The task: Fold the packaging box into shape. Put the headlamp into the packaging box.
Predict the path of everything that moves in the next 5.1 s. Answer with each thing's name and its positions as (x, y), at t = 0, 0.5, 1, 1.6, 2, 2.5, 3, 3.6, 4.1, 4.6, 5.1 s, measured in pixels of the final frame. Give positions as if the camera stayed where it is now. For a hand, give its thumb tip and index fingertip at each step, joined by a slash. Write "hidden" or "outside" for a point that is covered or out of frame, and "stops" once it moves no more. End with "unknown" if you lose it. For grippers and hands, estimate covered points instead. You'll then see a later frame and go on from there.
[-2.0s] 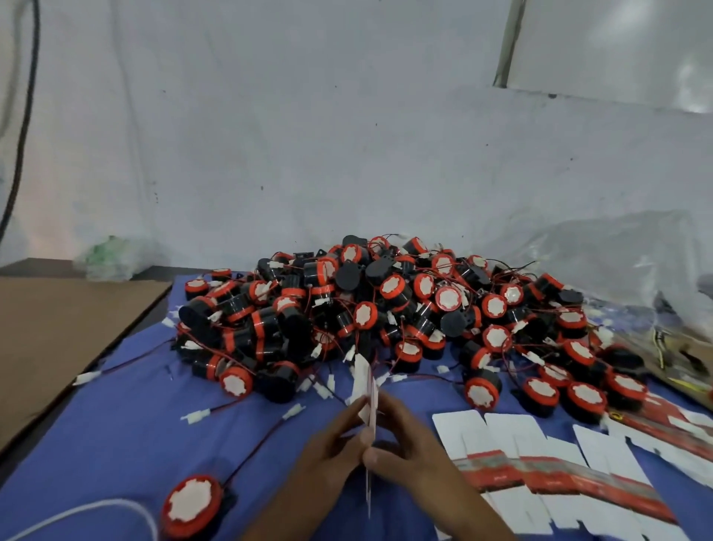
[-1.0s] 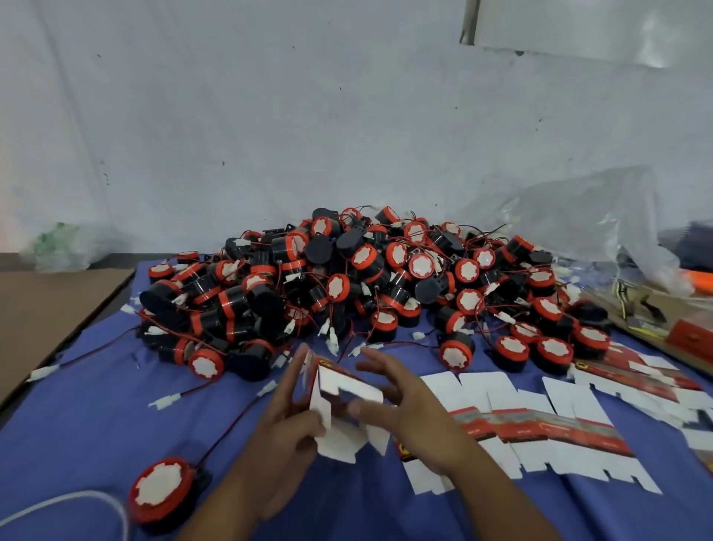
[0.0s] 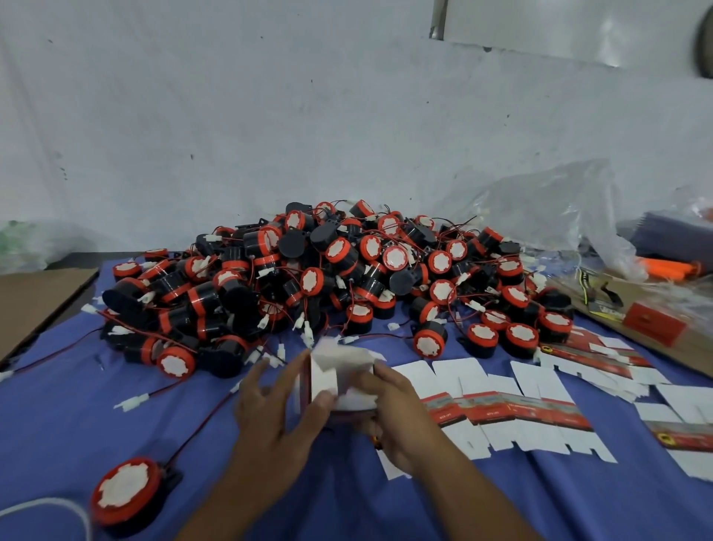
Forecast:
red and white packaging box: (340, 385) (324, 380) (335, 400) (329, 401) (318, 408) (312, 407) (317, 407) (331, 393) (325, 403) (325, 397) (329, 403)
left hand: (330, 398)/(312, 344) (316, 390)/(300, 354) (345, 423)/(312, 342) (345, 427)/(328, 359) (346, 425)/(319, 351) (331, 417)/(318, 361) (345, 434)/(313, 358) (356, 421)/(306, 327) (328, 420)/(310, 378) (313, 415)/(313, 389) (316, 436)/(307, 378)
right hand: (345, 376)/(332, 367) (356, 336)/(331, 349) (338, 366)/(318, 355) (324, 389)/(317, 350) (319, 376)/(307, 353) (307, 384)/(301, 351) (308, 383)/(309, 340) (315, 395)/(321, 328) (326, 432)/(329, 381) (336, 419)/(344, 381) (411, 347)/(428, 320)

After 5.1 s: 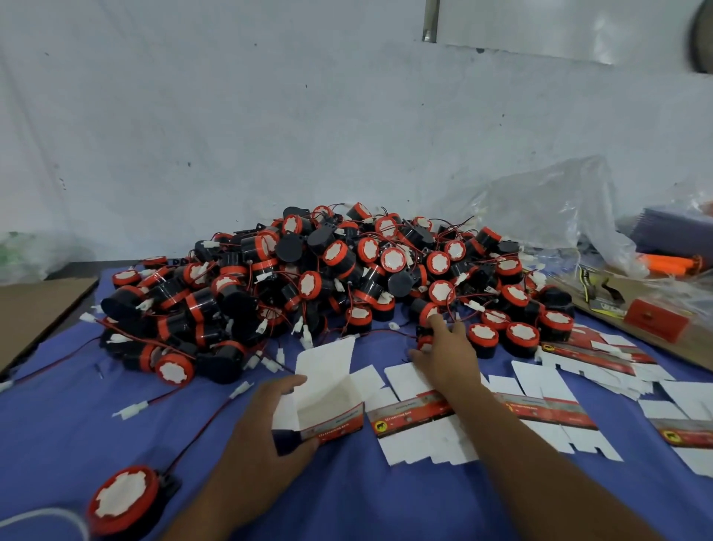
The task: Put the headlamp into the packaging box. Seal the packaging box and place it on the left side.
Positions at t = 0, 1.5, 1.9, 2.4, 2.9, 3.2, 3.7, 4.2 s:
red and white packaging box: (328, 407) (333, 431) (325, 423) (322, 421) (335, 418) (336, 415) (339, 415) (328, 422)
red and black headlamp: (428, 342) hidden (326, 420) (333, 412) (339, 404) (344, 405) hidden hidden
left hand: (315, 440)/(305, 381) (324, 417)/(331, 402) (310, 404)/(290, 389) (297, 397)/(277, 385) (322, 410)/(330, 408) (314, 414)/(304, 389) (332, 430)/(327, 388) (310, 413)/(320, 387)
right hand: (411, 349)/(428, 322) (303, 383)/(310, 374) (324, 382)/(317, 384) (326, 405)/(299, 411) (353, 396)/(338, 402) (368, 373)/(364, 367) (354, 407)/(334, 380) (339, 405)/(328, 385)

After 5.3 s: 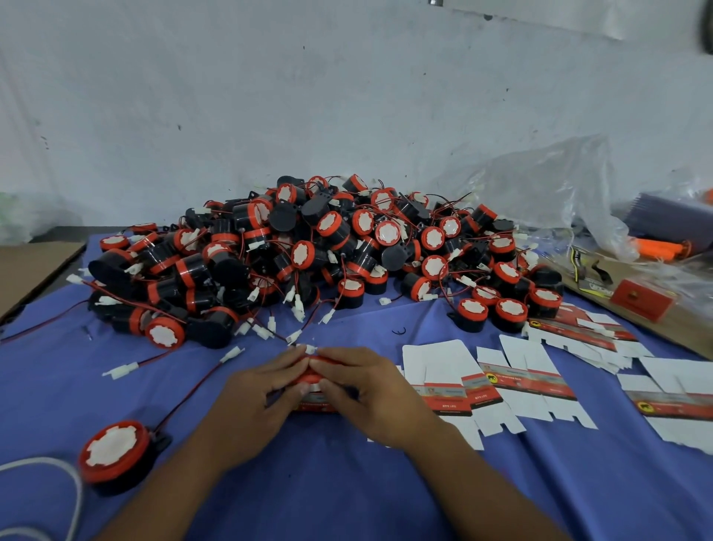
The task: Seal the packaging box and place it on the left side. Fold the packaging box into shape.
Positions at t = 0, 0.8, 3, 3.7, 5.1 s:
red and white packaging box: (314, 387) (313, 382) (29, 397) stops
red and white packaging box: (426, 399) (426, 399) (426, 399) (384, 436) (293, 364)
left hand: (304, 386)/(309, 351) (303, 394)/(309, 350) (297, 382)/(296, 382) (309, 379)/(303, 345) (294, 393)/(301, 331)
right hand: (324, 374)/(313, 354) (321, 379)/(312, 347) (347, 402)/(345, 338) (354, 446)/(368, 387) (289, 387)/(293, 349)

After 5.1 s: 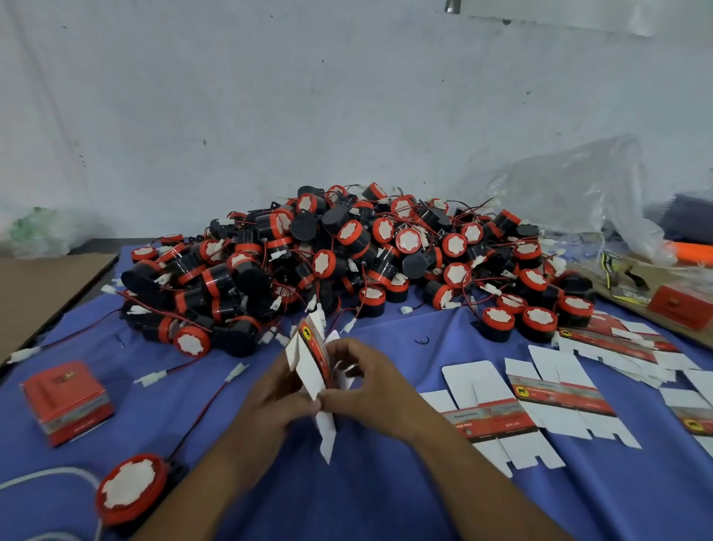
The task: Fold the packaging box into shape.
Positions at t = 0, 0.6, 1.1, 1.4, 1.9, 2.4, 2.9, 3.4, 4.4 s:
red and white packaging box: (319, 374) (315, 372) (327, 382) (333, 377) (302, 394) (337, 373) (309, 370) (316, 357) (319, 362)
left hand: (320, 404)/(325, 341) (303, 396)/(313, 341) (303, 356)/(313, 356) (309, 359)/(315, 358) (294, 362)/(305, 344) (333, 410)/(334, 343) (305, 359)/(303, 333) (332, 381)/(294, 321) (330, 381)/(295, 325)
right hand: (314, 397)/(318, 359) (318, 335)/(324, 322) (318, 370)/(334, 344) (332, 375)/(324, 348) (306, 381)/(300, 365) (348, 350)/(336, 350) (321, 363)/(317, 341) (344, 328)/(320, 333) (326, 353)/(326, 316)

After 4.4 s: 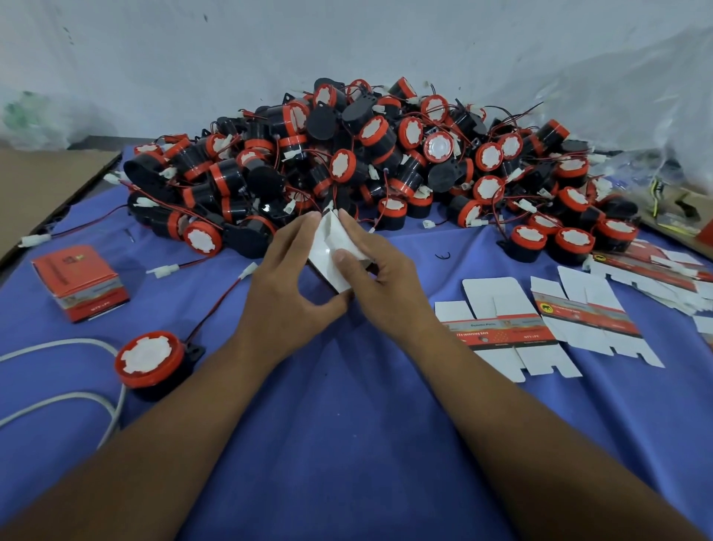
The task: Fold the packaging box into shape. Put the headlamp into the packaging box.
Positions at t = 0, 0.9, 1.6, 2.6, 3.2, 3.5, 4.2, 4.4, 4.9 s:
red and white packaging box: (336, 255) (338, 259) (360, 279) (357, 286) (352, 295) (355, 303) (355, 298) (354, 293) (339, 285)
red and black headlamp: (526, 242) (526, 242) (520, 238) (371, 253) (360, 272) (360, 276) (361, 284) (359, 282) (338, 277)
left hand: (347, 279)/(311, 219) (321, 285)/(304, 252) (344, 302)/(341, 260) (337, 292)/(340, 272) (344, 281)/(352, 278) (348, 286)/(354, 292) (339, 279)/(349, 285) (332, 275)/(342, 286) (316, 266)/(317, 266)
right hand: (343, 251)/(344, 212) (347, 285)/(366, 253) (497, 240)/(519, 231) (358, 270)/(366, 252) (330, 263)/(342, 272) (345, 255)/(337, 227) (366, 244)/(353, 229) (373, 258)/(361, 253) (330, 302)/(323, 259)

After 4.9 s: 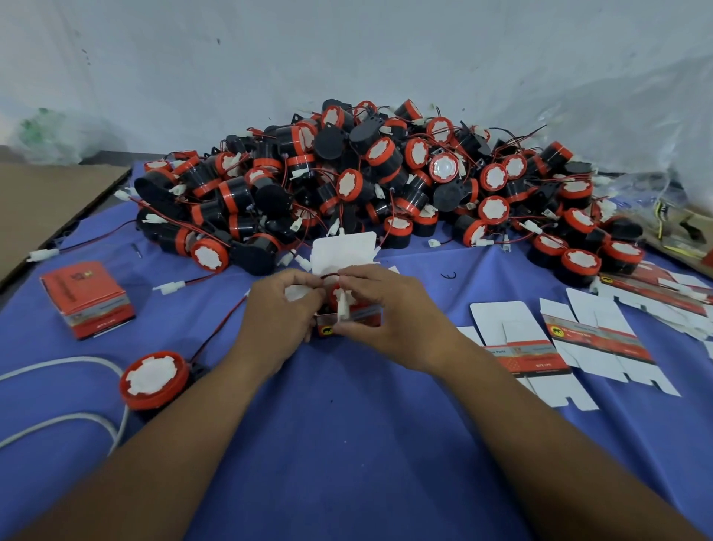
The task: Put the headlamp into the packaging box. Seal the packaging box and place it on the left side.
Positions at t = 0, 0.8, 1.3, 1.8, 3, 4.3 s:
left hand: (322, 285)/(324, 286) (325, 285)/(330, 264) (324, 291)/(341, 283) (329, 291)/(325, 278) (333, 292)/(309, 265) (332, 296)/(350, 281)
right hand: (336, 323)/(330, 279) (337, 288)/(335, 290) (356, 274)/(349, 294) (343, 301)/(337, 306) (342, 294)/(345, 318) (361, 296)/(354, 274)

